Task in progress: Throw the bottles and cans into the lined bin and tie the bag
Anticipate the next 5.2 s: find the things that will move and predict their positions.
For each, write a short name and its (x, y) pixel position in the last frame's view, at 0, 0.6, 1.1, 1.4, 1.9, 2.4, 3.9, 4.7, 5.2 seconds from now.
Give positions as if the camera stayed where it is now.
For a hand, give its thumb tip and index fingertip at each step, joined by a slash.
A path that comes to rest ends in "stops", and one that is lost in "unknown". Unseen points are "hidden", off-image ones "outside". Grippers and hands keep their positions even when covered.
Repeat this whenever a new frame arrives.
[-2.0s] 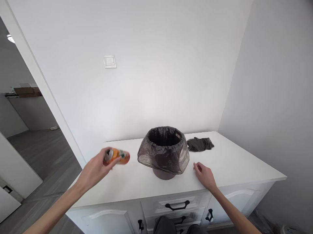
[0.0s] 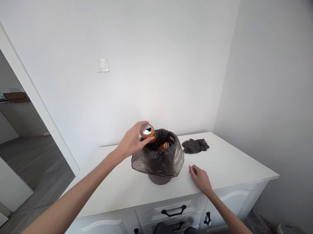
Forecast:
orange soda can: (148, 134) (153, 148) (153, 148) (153, 148) hidden hidden hidden hidden hidden
dark trash bag with bottles and cans: (158, 157) (160, 156) (155, 161) (152, 151) (154, 146) (157, 143) (154, 132) (91, 191) (111, 181)
left hand: (155, 137)/(151, 124) (145, 142)/(142, 147) (131, 156)/(131, 168) (131, 150)/(129, 152) (117, 145)/(113, 151) (128, 131)/(125, 126) (134, 120)/(133, 116) (57, 131)/(55, 131) (98, 144)/(101, 147)
right hand: (189, 167)/(193, 175) (188, 153)/(179, 161) (173, 138)/(174, 139) (167, 129)/(169, 128) (186, 130)/(187, 127) (197, 127)/(202, 123) (176, 109)/(171, 111) (98, 99)/(106, 115) (115, 134)/(120, 143)

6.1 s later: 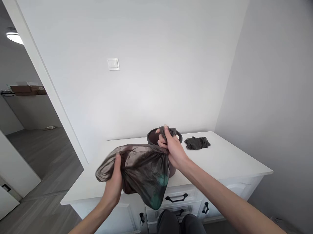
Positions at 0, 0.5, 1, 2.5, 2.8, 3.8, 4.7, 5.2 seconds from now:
dark trash bag with bottles and cans: (143, 172) (153, 180) (141, 180) (131, 188) (134, 182) (142, 190) (142, 196) (135, 232)
left hand: (121, 153)/(128, 152) (132, 145)/(133, 151) (144, 146)/(145, 140) (130, 167)/(113, 150) (129, 167)/(128, 164) (136, 148)/(139, 160) (120, 163)/(121, 163) (139, 171)/(149, 181)
right hand: (163, 125)/(159, 135) (171, 129)/(168, 139) (136, 147)/(140, 153) (120, 146)/(117, 158) unknown

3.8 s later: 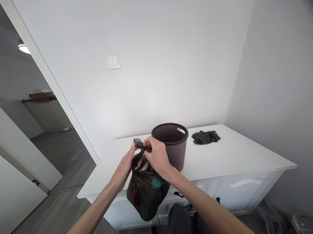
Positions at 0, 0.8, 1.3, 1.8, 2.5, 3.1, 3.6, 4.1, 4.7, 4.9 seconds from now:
dark trash bag with bottles and cans: (147, 187) (149, 192) (144, 226) (202, 179) (241, 147) stops
left hand: (138, 147)/(143, 158) (125, 161)/(126, 161) (141, 170)/(152, 179) (135, 163)/(139, 165) (147, 160)/(146, 162) (147, 160)/(145, 162) (144, 159)/(144, 163) (144, 161)/(144, 165) stops
right hand: (147, 150)/(143, 148) (179, 177)/(172, 177) (139, 198)/(140, 190) unknown

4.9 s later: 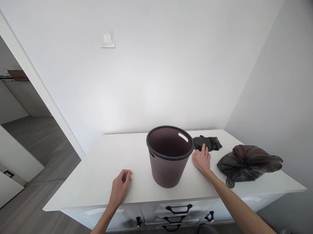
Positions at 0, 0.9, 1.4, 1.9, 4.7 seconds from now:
empty dark trash bag: (207, 143) (201, 206) outside outside (171, 135)
left hand: (132, 171)/(132, 176) (144, 217)/(146, 217) outside outside (125, 177)/(150, 130)
right hand: (196, 152)/(197, 153) outside/(215, 218) outside outside (199, 166)/(192, 124)

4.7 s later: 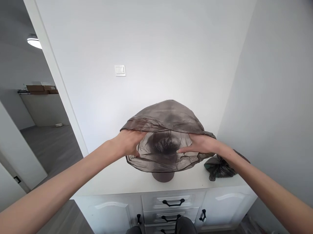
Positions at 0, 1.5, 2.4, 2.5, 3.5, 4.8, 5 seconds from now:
empty dark trash bag: (165, 136) (160, 140) (165, 145) (164, 147) (161, 151) (199, 134) (199, 134)
mauve plastic bin: (163, 164) (163, 164) (163, 164) (163, 164) (161, 158) (197, 140) (197, 140)
left hand: (137, 157)/(151, 131) (141, 128)/(140, 117) (158, 142)/(158, 131) (154, 138)/(155, 133) (138, 173)/(138, 163) stops
right hand: (178, 150)/(176, 128) (161, 136)/(157, 131) (175, 126)/(173, 128) (177, 132)/(172, 136) (167, 158)/(164, 150) (179, 170)/(182, 163) (179, 170)/(181, 163)

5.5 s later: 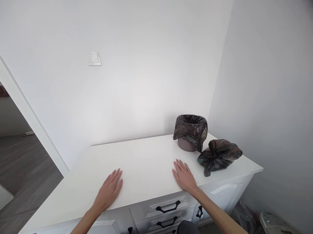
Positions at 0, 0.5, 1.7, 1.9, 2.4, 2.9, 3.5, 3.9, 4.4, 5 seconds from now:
dark trash bag with bottles and cans: (219, 155) (219, 155) (217, 153) (214, 154) (213, 158) (213, 158) (213, 158) (213, 158) (213, 158) (200, 157)
left hand: (122, 182)/(123, 171) (121, 182)/(123, 171) (118, 184)/(121, 174) (118, 184)/(120, 175) (118, 184)/(120, 175) stops
right hand: (173, 170)/(174, 162) (176, 178)/(175, 168) (209, 165)/(206, 159) (206, 168)/(202, 163) (194, 175)/(190, 172) (175, 174)/(172, 178) (173, 173)/(172, 178) (172, 174)/(172, 179) (182, 171)/(179, 170) (186, 168)/(186, 163)

